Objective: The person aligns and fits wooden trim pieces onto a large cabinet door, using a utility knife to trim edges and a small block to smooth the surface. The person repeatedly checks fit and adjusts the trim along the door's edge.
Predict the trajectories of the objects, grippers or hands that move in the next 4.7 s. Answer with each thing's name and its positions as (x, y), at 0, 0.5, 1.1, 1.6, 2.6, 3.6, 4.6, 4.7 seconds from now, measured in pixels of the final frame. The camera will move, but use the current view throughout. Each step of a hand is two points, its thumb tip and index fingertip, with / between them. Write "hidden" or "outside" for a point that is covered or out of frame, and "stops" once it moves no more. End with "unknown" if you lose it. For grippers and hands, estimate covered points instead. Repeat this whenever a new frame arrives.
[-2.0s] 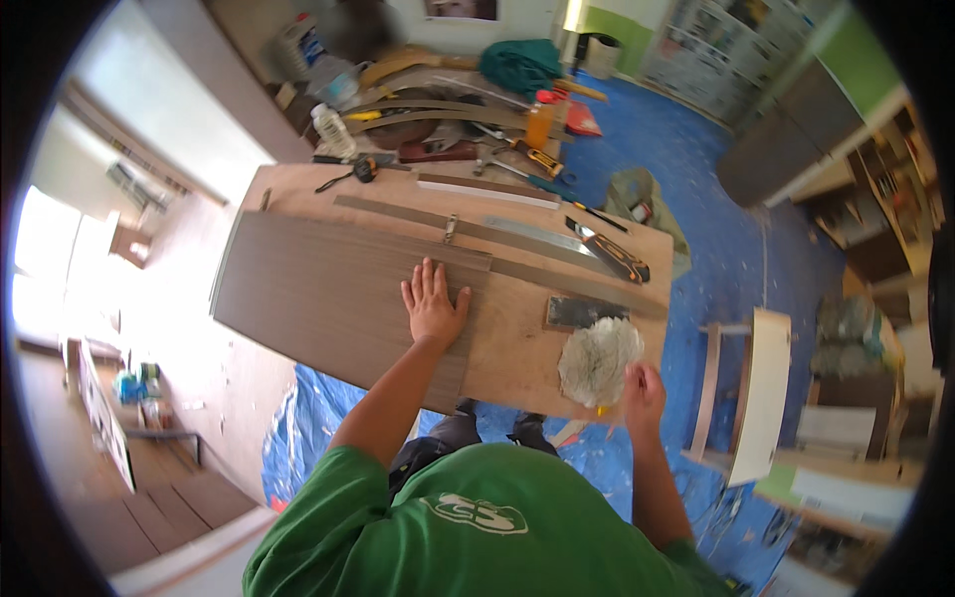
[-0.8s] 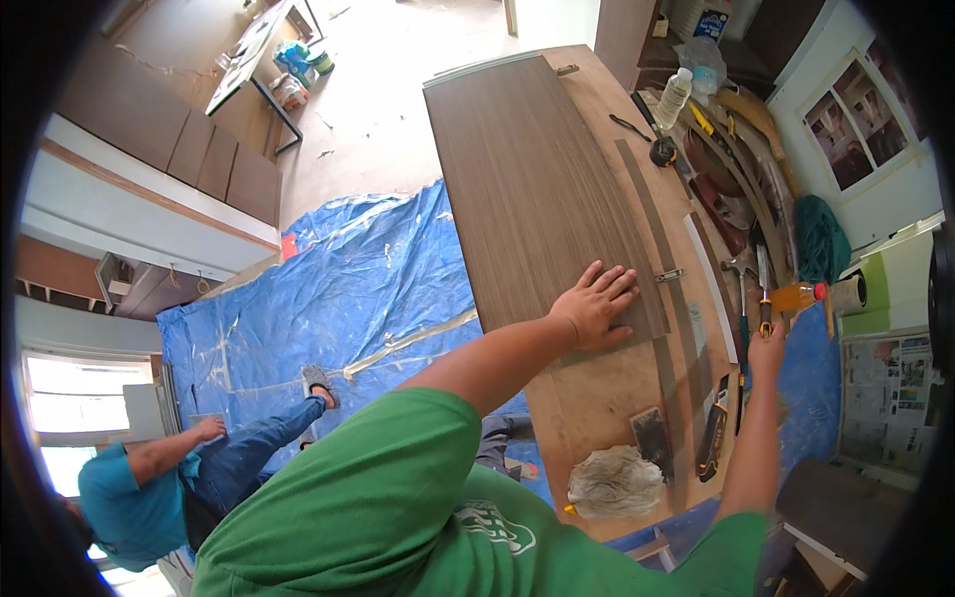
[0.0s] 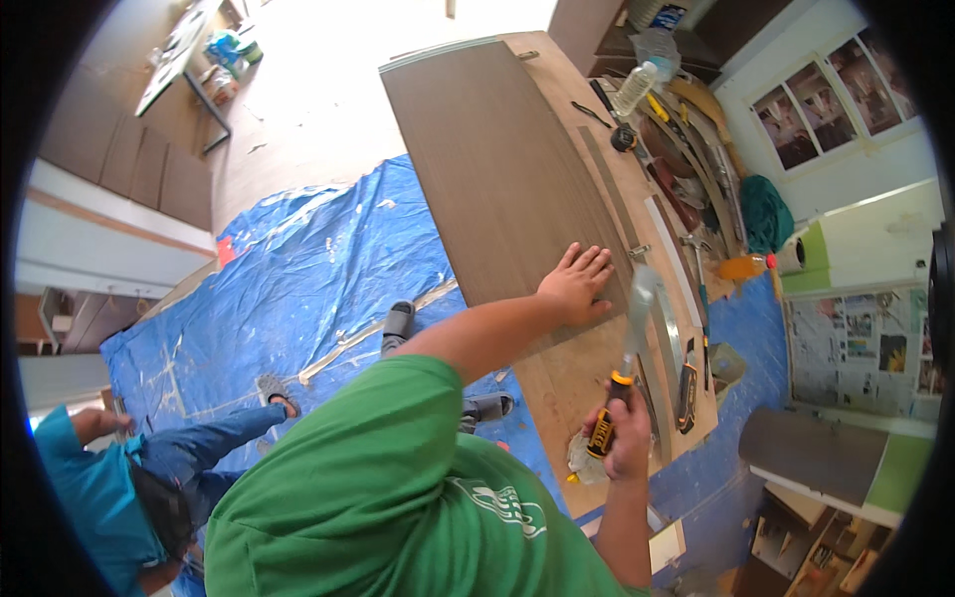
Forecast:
chisel with black and yellow handle: (625, 370) (471, 221) (406, 141) stops
brown wood-grain cabinet door: (503, 179) (514, 185) (506, 165) (509, 160) (502, 152) stops
left hand: (603, 305)/(606, 266) (439, 191)/(403, 167) (445, 165)/(406, 148) (459, 175)/(414, 158) (455, 167)/(413, 149) stops
right hand: (613, 401)/(608, 387) (465, 261)/(488, 249) (410, 162)/(416, 136) (405, 154)/(413, 135) (404, 146)/(411, 128) stops

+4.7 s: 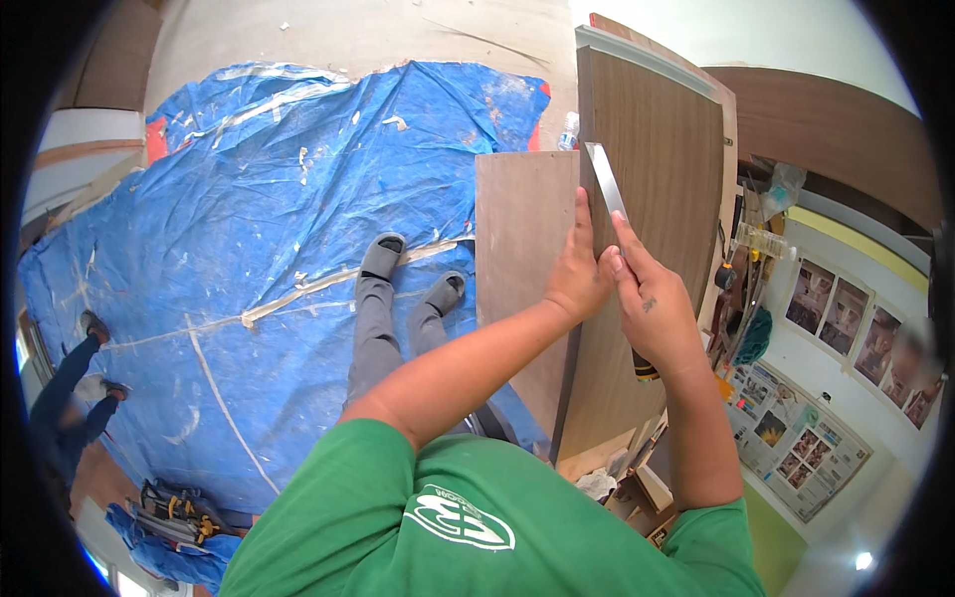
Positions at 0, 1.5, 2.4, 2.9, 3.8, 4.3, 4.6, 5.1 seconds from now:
chisel with black and yellow handle: (622, 242) (623, 219) (619, 204) (619, 202) (620, 196) (625, 218) (628, 217) (625, 161)
right hand: (619, 267)/(619, 222) (618, 240)/(619, 198) (613, 232)/(615, 189) (614, 220)/(615, 179) (616, 215)/(615, 175) (620, 223)/(619, 183) (621, 222)/(621, 182) (620, 183)/(619, 144)

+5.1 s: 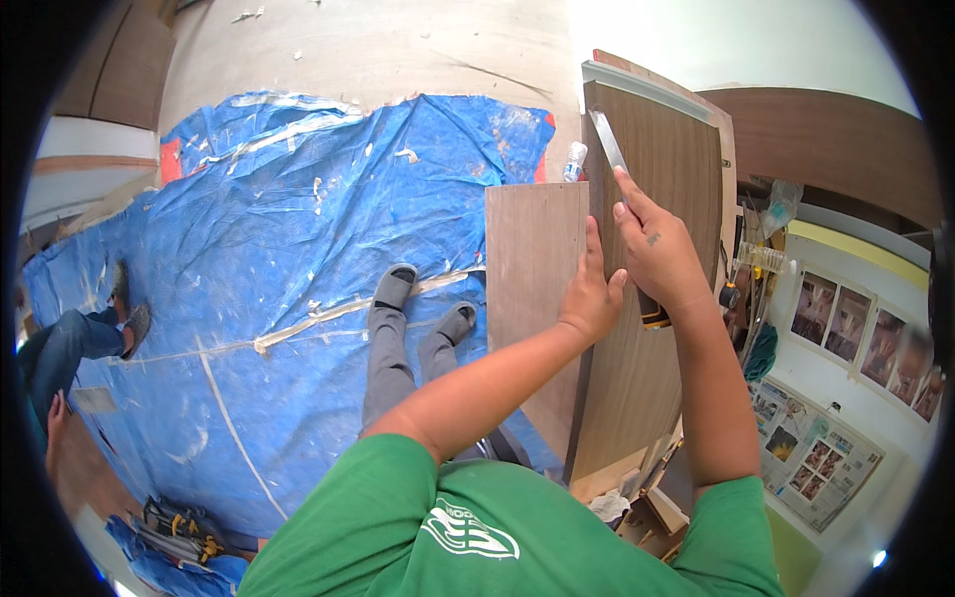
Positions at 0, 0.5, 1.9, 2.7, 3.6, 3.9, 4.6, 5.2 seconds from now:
chisel with black and yellow handle: (628, 197) (630, 243) (638, 236) (625, 194) (630, 218) stops
right hand: (624, 218)/(622, 180) (626, 252)/(623, 216) (631, 251)/(631, 213) (622, 218)/(619, 181) (625, 232)/(624, 196) (624, 227)/(622, 191) (622, 222)/(622, 185) (621, 218)/(620, 184)

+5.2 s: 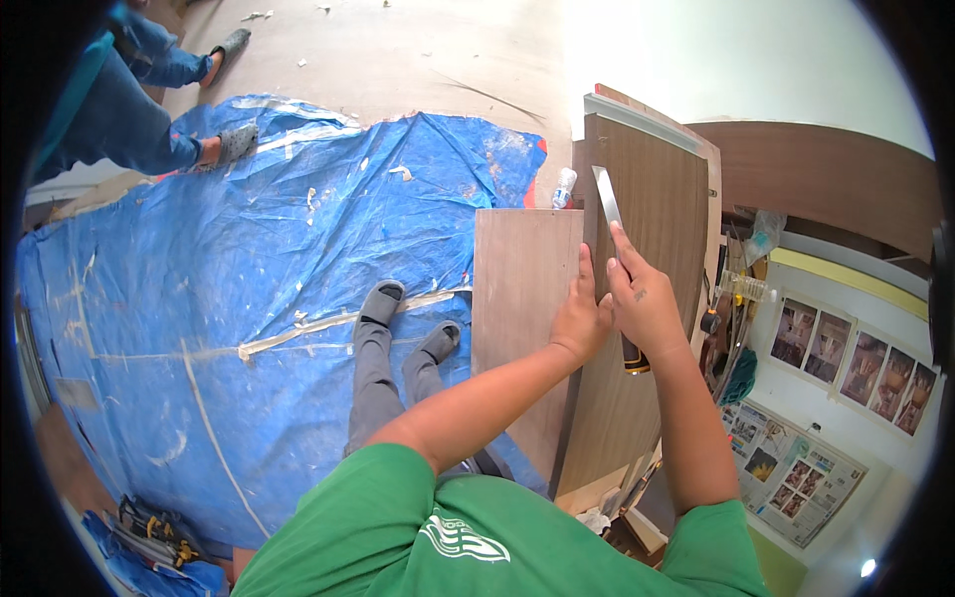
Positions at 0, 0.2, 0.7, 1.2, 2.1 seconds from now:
chisel with black and yellow handle: (619, 252) (619, 207) (614, 241) (646, 322) (658, 408)
brown wood-grain cabinet door: (642, 290) (642, 288) (644, 284) (641, 296) (684, 326)
left hand: (608, 301)/(575, 246) (609, 303)/(575, 247) (613, 302)/(579, 248) (593, 274)/(559, 222) (697, 345)/(686, 347)
right hand: (614, 249)/(614, 216) (613, 230)/(614, 196) (611, 250)/(615, 216) (627, 329)/(642, 342) (639, 415)/(627, 422)

